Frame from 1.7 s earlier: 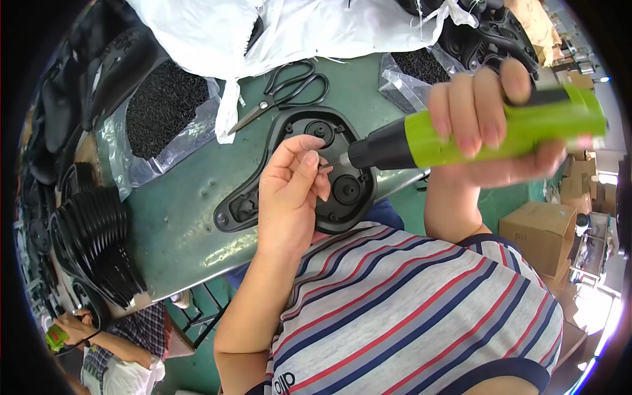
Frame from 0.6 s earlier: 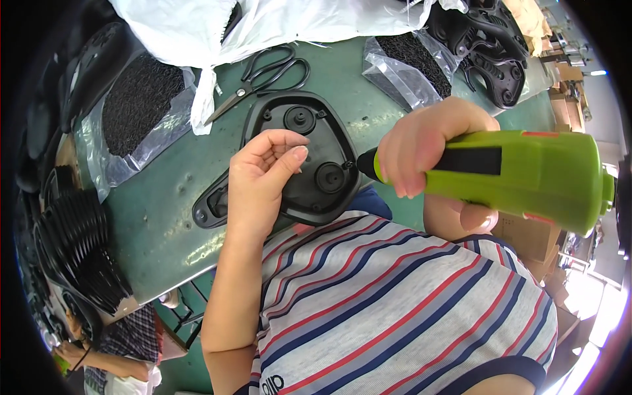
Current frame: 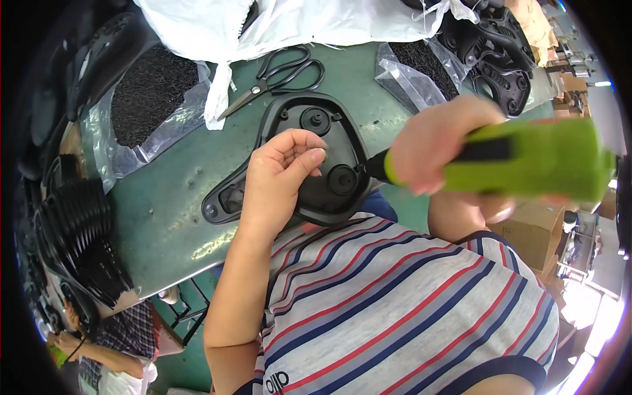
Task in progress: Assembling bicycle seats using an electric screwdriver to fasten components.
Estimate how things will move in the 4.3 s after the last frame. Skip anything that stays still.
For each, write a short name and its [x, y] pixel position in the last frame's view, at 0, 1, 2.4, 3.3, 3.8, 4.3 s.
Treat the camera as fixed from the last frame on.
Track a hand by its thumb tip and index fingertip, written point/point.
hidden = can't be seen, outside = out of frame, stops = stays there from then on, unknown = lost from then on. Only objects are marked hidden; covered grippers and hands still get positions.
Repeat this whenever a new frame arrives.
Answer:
green electric screwdriver: [479, 163] [458, 44] [339, 20] [464, 103] [457, 163] [485, 186]
left hand: [321, 154]/[323, 148] [170, 99]/[161, 93] [327, 172]/[330, 171] [282, 156]/[292, 149] [289, 152]/[294, 144] [294, 140]/[300, 141]
right hand: [502, 230]/[456, 156] [522, 106]/outside [346, 130]/[260, 59] [563, 123]/[517, 47] [554, 224]/[541, 148] [554, 255]/[498, 168]

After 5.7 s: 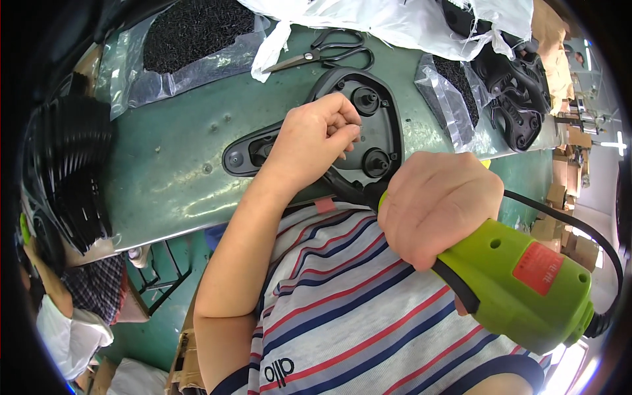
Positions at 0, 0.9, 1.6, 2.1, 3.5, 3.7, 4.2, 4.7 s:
green electric screwdriver: [479, 259] [508, 118] [503, 65] [402, 53] [405, 68] stops
black bicycle seat: [336, 143] [336, 143] [333, 134] [114, 369] hidden hidden hidden hidden
left hand: [359, 129]/[356, 128] [342, 113]/[348, 132] [320, 111]/[299, 110] outside/[114, 369] outside [215, 237]/[212, 182] [450, 147]/[452, 144] [478, 207]/[480, 202]
right hand: [422, 280]/[429, 253] [578, 155]/[562, 94] [520, 55]/[489, 35] [392, 41]/[392, 36] [559, 370]/[550, 362] [579, 306]/[564, 309] [534, 316]/[522, 316] [418, 185]/[416, 183]

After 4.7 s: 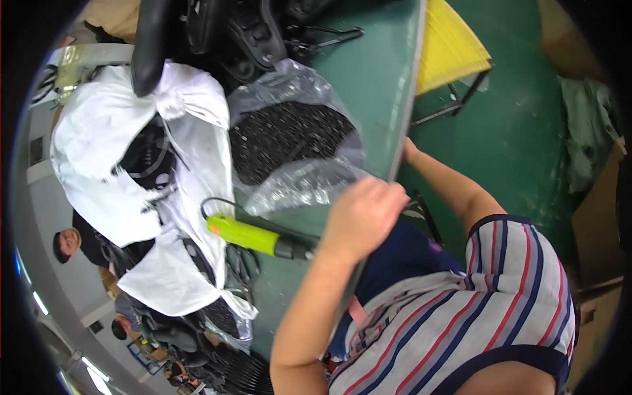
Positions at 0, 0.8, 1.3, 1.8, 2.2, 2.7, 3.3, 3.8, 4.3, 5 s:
yellow drink bottle: hidden hidden hidden [424, 210] [319, 303] [264, 279] [344, 250] [343, 251] [339, 251] [345, 262]
yellow bottle cap: hidden hidden hidden [460, 219] outside [209, 326] [386, 327] [434, 344] [406, 324] [416, 393]
left hand: [401, 203]/[396, 197] [356, 216]/[354, 212] [360, 201]/[349, 209] [403, 278]/[376, 207] [346, 369]/[273, 331] [293, 325]/[230, 321] [384, 310]/[308, 289] [395, 323]/[337, 265] [386, 312]/[324, 271] [383, 330]/[320, 280]
right hand: [383, 139]/[380, 139] [301, 274]/[299, 273] [362, 212]/[361, 209] [445, 237]/[449, 211] outside [210, 347]/[223, 313] [357, 350]/[431, 309] [436, 366]/[427, 335] [410, 347]/[395, 323] outside

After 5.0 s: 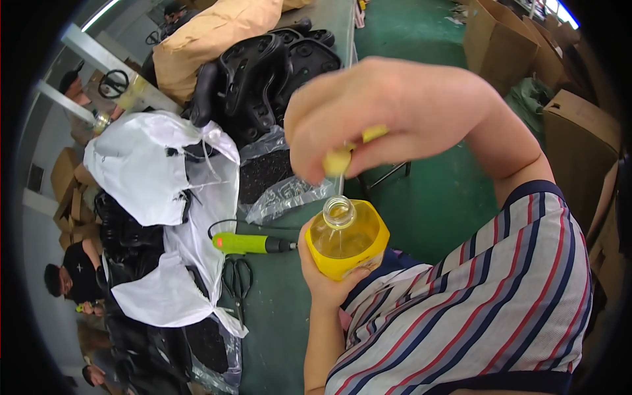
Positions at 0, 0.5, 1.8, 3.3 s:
yellow drink bottle: [346, 240] [304, 302] outside [165, 385]
yellow bottle cap: [337, 161] [382, 131] [372, 160] [364, 166]
left hand: [370, 270]/[315, 223] [284, 284]/[236, 277] unknown
right hand: [348, 182]/[323, 173] [392, 148]/[376, 128] [383, 176]/[362, 157] [378, 179]/[356, 164]

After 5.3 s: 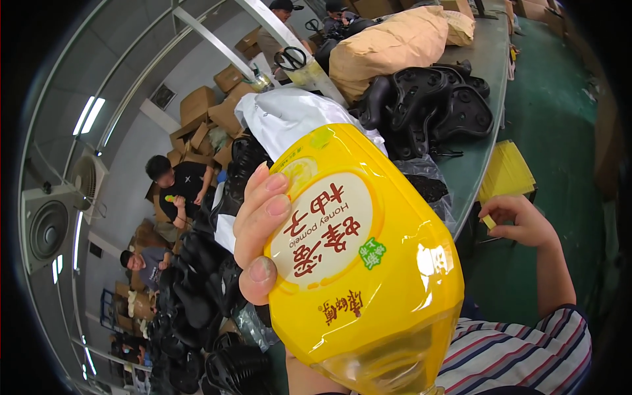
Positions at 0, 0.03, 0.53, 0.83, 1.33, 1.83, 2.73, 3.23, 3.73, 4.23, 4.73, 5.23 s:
yellow drink bottle: [360, 259] [364, 257] [369, 250] [363, 249] [387, 268] [462, 308] [461, 294] [463, 293] [470, 295] [476, 297] [501, 276] [480, 258]
yellow bottle cap: [488, 221] [490, 221] [491, 222] [488, 221] [494, 226] [513, 270] [476, 262] [479, 263] [494, 268] [500, 271] [489, 260] [484, 255]
left hand: [350, 229]/[267, 249] [354, 227]/[271, 247] [311, 232]/[235, 236] [288, 225]/[220, 221] [313, 246]/[262, 234] [457, 321]/[436, 273] [464, 323]/[449, 273] [465, 321]/[449, 274] [469, 321]/[457, 275] [472, 323]/[468, 275] [496, 299]/[491, 258] [433, 286]/[434, 281]
right hand: [495, 234]/[484, 217] [497, 234]/[487, 217] [496, 235]/[486, 217] [495, 233]/[485, 216] [498, 241]/[491, 221] [514, 295]/[499, 264] [477, 289]/[473, 250] [481, 283]/[484, 257] [496, 285]/[496, 262] [492, 288]/[494, 262] [516, 254]/[512, 243] [478, 257]/[481, 252]

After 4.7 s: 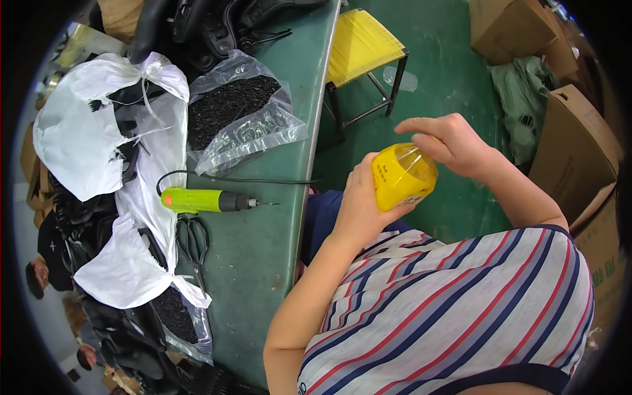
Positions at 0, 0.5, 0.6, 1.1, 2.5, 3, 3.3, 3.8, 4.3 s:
green electric screwdriver: [204, 200] [204, 200] [204, 200] [204, 200] [194, 201] [209, 179] [204, 187] [171, 157] [165, 167]
yellow drink bottle: [404, 176] [357, 146] [343, 151] hidden hidden hidden hidden hidden hidden
yellow bottle cap: [374, 153] [360, 141] hidden hidden hidden hidden hidden hidden hidden
black bicycle seat: hidden hidden hidden hidden [134, 317] [134, 317] [136, 308] [146, 310] [129, 349]
left hand: [408, 205]/[378, 155] [312, 220]/[311, 215] [299, 223]/[296, 218] [311, 218]/[305, 211] [322, 222]/[318, 220] [168, 314]/[165, 312] [152, 324]/[144, 329] [154, 320]/[145, 331] [169, 363]/[157, 369]
right hand: [418, 144]/[405, 130] [354, 145]/[355, 138] [339, 150]/[338, 141] [274, 217]/[268, 214] [211, 206]/[206, 198] [216, 190]/[202, 168] [213, 198]/[201, 176] [162, 165]/[151, 125] [169, 192]/[150, 153]

